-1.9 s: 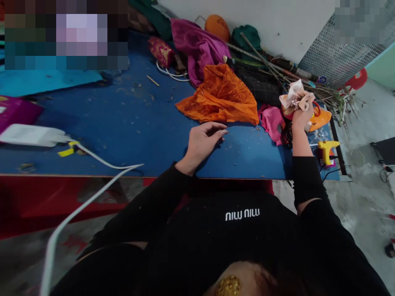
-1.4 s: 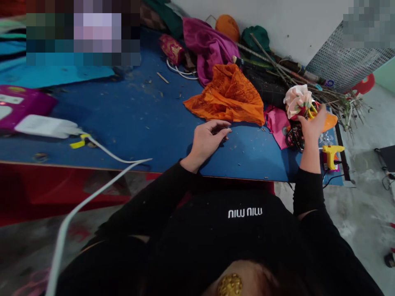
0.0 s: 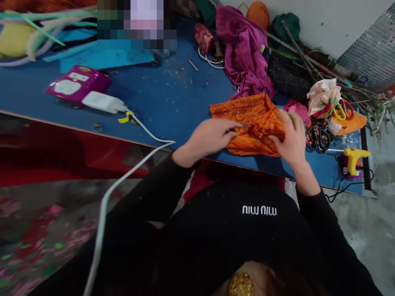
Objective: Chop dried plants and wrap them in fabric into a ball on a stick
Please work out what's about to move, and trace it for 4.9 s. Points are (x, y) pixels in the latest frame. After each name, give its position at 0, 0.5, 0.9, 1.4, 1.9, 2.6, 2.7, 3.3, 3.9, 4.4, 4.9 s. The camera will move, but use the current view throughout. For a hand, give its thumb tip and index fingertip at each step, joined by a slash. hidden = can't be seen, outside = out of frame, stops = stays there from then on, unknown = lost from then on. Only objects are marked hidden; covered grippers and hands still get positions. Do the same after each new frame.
orange patterned cloth: (253, 124) (256, 126) (254, 127) (265, 124) (263, 129) (258, 132) (259, 132) (259, 115) stops
left hand: (234, 135)/(242, 130) (239, 153)/(245, 156) (238, 160)/(247, 162) (248, 107)/(250, 103) (258, 117)/(256, 111) (231, 117)/(222, 111) (229, 114)/(222, 112) (223, 90)/(210, 78) (231, 131)/(232, 134) (221, 123)/(227, 122) (226, 140)/(225, 143)
right hand: (273, 134)/(276, 113) (306, 131)/(316, 116) (278, 123)/(273, 120) (245, 127)/(243, 128) unknown

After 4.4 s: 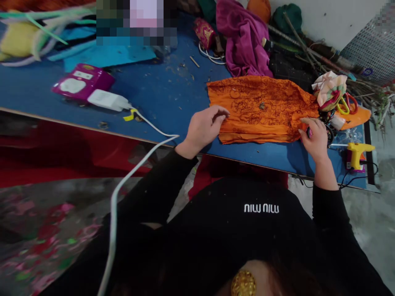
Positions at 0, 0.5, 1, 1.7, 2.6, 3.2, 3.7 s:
pale floral fabric pieces: (330, 90) (330, 90) (330, 90) (330, 90) (330, 90) (326, 88) (341, 79)
orange patterned cloth: (262, 109) (261, 108) (258, 113) (258, 116) (253, 114) stops
left hand: (224, 118)/(230, 117) (230, 135)/(229, 138) (265, 145)/(271, 137) (257, 151)/(268, 148) (282, 124)/(285, 112) (283, 140)/(289, 120) (297, 99)/(299, 105)
right hand: (300, 130)/(298, 123) (290, 141)/(286, 141) (286, 157)/(280, 154) (296, 139)/(291, 133) (304, 131)/(308, 121) (333, 97)/(331, 92) (352, 90)/(363, 69)

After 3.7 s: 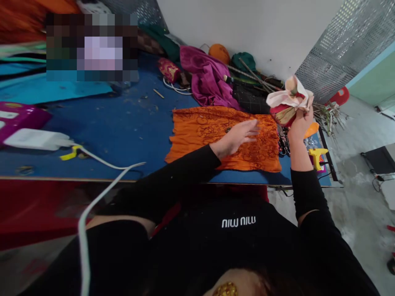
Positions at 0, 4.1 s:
pale floral fabric pieces: (289, 101) (234, 126)
left hand: (256, 119)/(262, 123) (236, 132)/(226, 129)
right hand: (299, 109)/(302, 94) (224, 134)/(240, 111)

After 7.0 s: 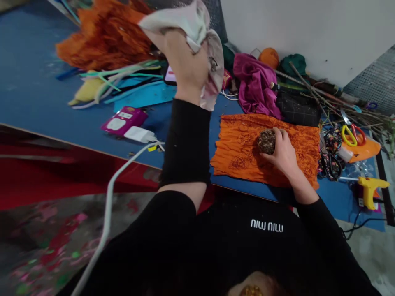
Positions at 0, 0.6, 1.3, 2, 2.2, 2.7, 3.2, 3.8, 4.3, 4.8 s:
pale floral fabric pieces: (188, 37) (203, 67) (217, 96) stops
long stick with orange-wrapped end: (324, 96) (324, 96) (324, 96) (324, 96) (324, 96) (324, 96) (328, 88) (356, 82) (369, 145) (372, 102)
right hand: (261, 154)/(269, 129) (261, 154)/(268, 129) (269, 160)/(283, 129) (271, 152)/(269, 139) (271, 153)/(268, 142) (322, 97)/(317, 96) (323, 93)/(321, 90) (345, 87)/(343, 84) (363, 129)/(350, 127) (355, 140)/outside

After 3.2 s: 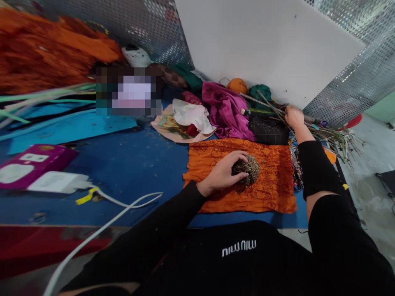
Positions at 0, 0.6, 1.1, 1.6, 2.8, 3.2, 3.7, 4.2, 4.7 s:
long stick with orange-wrapped end: (290, 114) (309, 112) (321, 179) (314, 158) (288, 168) (289, 170) (296, 169) (281, 150) (273, 144)
left hand: (247, 173)/(246, 163) (247, 172)/(246, 162) (248, 164)/(249, 143) (250, 162)/(249, 166) (245, 174)/(238, 172) (245, 176)/(245, 167) (247, 182)/(247, 161) (247, 177)/(244, 159) (250, 182)/(252, 154)
right hand: (288, 114)/(286, 111) (303, 111)/(302, 108) (320, 148)/(312, 146) (313, 171)/(336, 122) (303, 144)/(288, 164) (316, 146)/(286, 159) (285, 149)/(272, 165) (262, 136)/(252, 156) (248, 135)/(246, 152)

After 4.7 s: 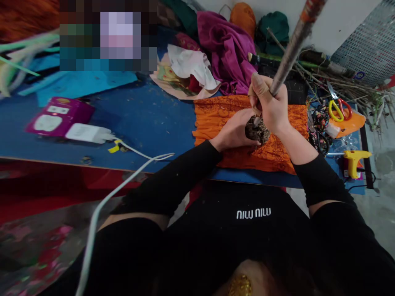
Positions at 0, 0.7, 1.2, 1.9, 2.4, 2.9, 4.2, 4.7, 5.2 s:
orange patterned cloth: (250, 148) (250, 148) (250, 148) (250, 148) (250, 148) (251, 146) (248, 137) (249, 139) (245, 140)
long stick with orange-wrapped end: (290, 56) (269, 56) (286, 63) (257, 54) (240, 58) (241, 63) (242, 77) (237, 63) (242, 58)
left hand: (260, 145)/(262, 114) (263, 132)/(257, 127) (262, 136)/(262, 119) (262, 128)/(262, 123) (267, 131)/(264, 123) (263, 127)/(262, 126) stops
right hand: (253, 66)/(253, 103) (229, 72)/(245, 105) (242, 60)/(251, 102) (240, 104)/(250, 97) (264, 127)/(265, 123) (289, 147)/(287, 138) (300, 160)/(306, 159) (301, 156)/(303, 157) (286, 131)/(285, 129)

